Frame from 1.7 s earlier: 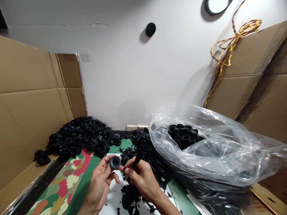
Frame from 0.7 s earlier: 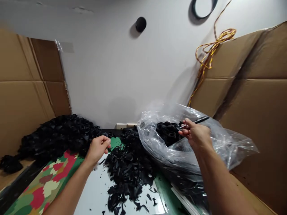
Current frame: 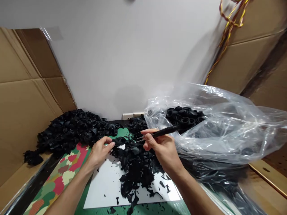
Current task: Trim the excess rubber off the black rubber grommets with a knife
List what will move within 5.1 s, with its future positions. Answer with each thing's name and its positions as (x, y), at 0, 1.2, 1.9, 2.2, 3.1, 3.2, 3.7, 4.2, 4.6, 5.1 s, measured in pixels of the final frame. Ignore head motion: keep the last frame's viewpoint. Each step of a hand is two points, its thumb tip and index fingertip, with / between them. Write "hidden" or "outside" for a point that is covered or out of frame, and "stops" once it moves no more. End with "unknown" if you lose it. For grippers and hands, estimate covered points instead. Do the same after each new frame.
black-handled trimming knife: (159, 133) (150, 143) (154, 146) (150, 149) (143, 155) (143, 155) (146, 150) (148, 146) (144, 149) (129, 153)
left hand: (115, 143)/(113, 145) (125, 166)/(124, 157) (125, 165)/(123, 160) (126, 163)/(123, 151) (126, 160)/(123, 155) (125, 158)/(122, 155) (123, 160)/(118, 159) (118, 156)/(114, 156) (118, 157)/(116, 157) (121, 158)/(118, 159)
right hand: (145, 133)/(142, 133) (140, 141)/(140, 146) (140, 147)/(138, 149) (137, 152)/(135, 152) (130, 156)/(129, 156) (131, 155)/(130, 156) (139, 150)/(137, 155) (135, 150)/(135, 155) (132, 152)/(131, 156) (129, 155)/(126, 158)

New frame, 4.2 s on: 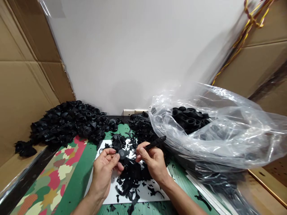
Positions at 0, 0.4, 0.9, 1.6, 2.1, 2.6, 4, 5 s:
black-handled trimming knife: (152, 145) (148, 147) (131, 150) (127, 158) (144, 140) (134, 156) (140, 150) (133, 149)
black rubber grommet: (122, 155) (122, 155) (122, 152) (120, 158) (123, 157) (121, 156) (110, 148) (124, 161)
left hand: (120, 152)/(114, 153) (119, 154)/(116, 153) (122, 155)/(119, 155) (125, 161)/(129, 159) (128, 162)/(126, 152) (128, 160)/(126, 152) (112, 138)/(106, 149) (134, 167)/(130, 168)
right hand: (139, 147)/(137, 153) (136, 150)/(134, 154) (131, 152)/(128, 155) (133, 159)/(129, 162) (143, 140)/(146, 144) (132, 154)/(127, 153) (132, 150)/(132, 149) (131, 149)/(134, 152)

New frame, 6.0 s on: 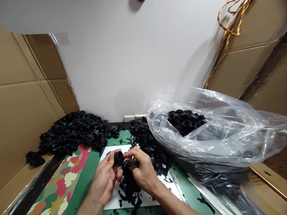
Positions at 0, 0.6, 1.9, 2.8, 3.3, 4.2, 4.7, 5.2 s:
black-handled trimming knife: (131, 163) (147, 145) (150, 147) (150, 149) (149, 146) (149, 146) (148, 147) (146, 149)
left hand: (115, 153)/(119, 151) (119, 157)/(120, 154) (119, 158)/(123, 157) (117, 157)/(122, 157) (117, 157)/(121, 157) (117, 158)/(122, 156) (119, 158)/(122, 156) (117, 157)/(121, 154)
right hand: (131, 162)/(124, 160) (140, 148)/(136, 149) (136, 150)/(137, 151) (136, 152)/(137, 157) (141, 146)/(138, 152) (140, 147)/(137, 153) (140, 147)/(136, 152) (139, 147)/(140, 160)

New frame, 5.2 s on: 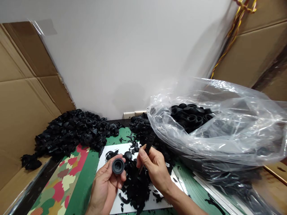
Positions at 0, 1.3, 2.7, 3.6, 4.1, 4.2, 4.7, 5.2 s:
black-handled trimming knife: (147, 149) (136, 152) (134, 155) (144, 157) (142, 163) stops
black rubber grommet: (118, 167) (124, 165) (123, 169) (120, 173) stops
left hand: (116, 160)/(120, 155) (128, 168)/(124, 159) (123, 167)/(121, 163) (124, 171)/(125, 168) (126, 170)/(126, 169) stops
right hand: (140, 149)/(140, 162) (128, 162)/(134, 168) (124, 164)/(133, 169) (132, 164)/(132, 161) (129, 167)/(128, 168) (130, 167)/(127, 169) (131, 167)/(129, 168) (130, 167)/(128, 170)

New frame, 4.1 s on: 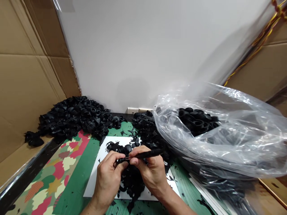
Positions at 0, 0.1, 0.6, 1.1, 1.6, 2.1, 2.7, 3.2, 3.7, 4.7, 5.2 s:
black-handled trimming knife: (144, 155) (144, 155) (146, 156) (144, 156) (160, 141) (145, 150) (147, 151) (142, 155) (161, 139) (139, 148) (147, 142)
black rubber grommet: (120, 162) (120, 162) (120, 162) (121, 162) (123, 161) (121, 162) (122, 162) (122, 163) (122, 161) (123, 159) (121, 155)
left hand: (126, 160)/(126, 159) (126, 160)/(126, 159) (126, 160)/(125, 159) (127, 160)/(126, 159) (127, 162)/(128, 161) (126, 162)/(126, 160) (127, 162)/(127, 161) (132, 161)/(128, 163) (126, 162)/(126, 158) (126, 159)/(125, 157) (123, 157)/(120, 153)
right hand: (132, 157)/(131, 157) (132, 157)/(130, 158) (134, 157)/(132, 157) (133, 157)/(130, 159) (147, 141)/(146, 144) (135, 153)/(134, 154) (135, 153)/(134, 156) (131, 158)/(129, 161) (150, 138)/(149, 142) (133, 157)/(130, 158) (138, 152)/(139, 157)

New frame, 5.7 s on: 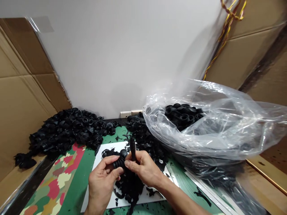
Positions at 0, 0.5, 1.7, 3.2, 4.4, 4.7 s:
black rubber grommet: (119, 164) (119, 162) (121, 162) (126, 161) (119, 161) (115, 161)
left hand: (121, 166)/(117, 158) (119, 162)/(116, 157) (125, 166)/(122, 157) (127, 169)/(124, 155) (123, 163)/(116, 161) (120, 161)/(111, 160)
right hand: (124, 164)/(127, 169) (124, 159)/(130, 163) (126, 160)/(132, 163) (127, 156)/(134, 160) (122, 158)/(130, 164) (123, 156)/(130, 163)

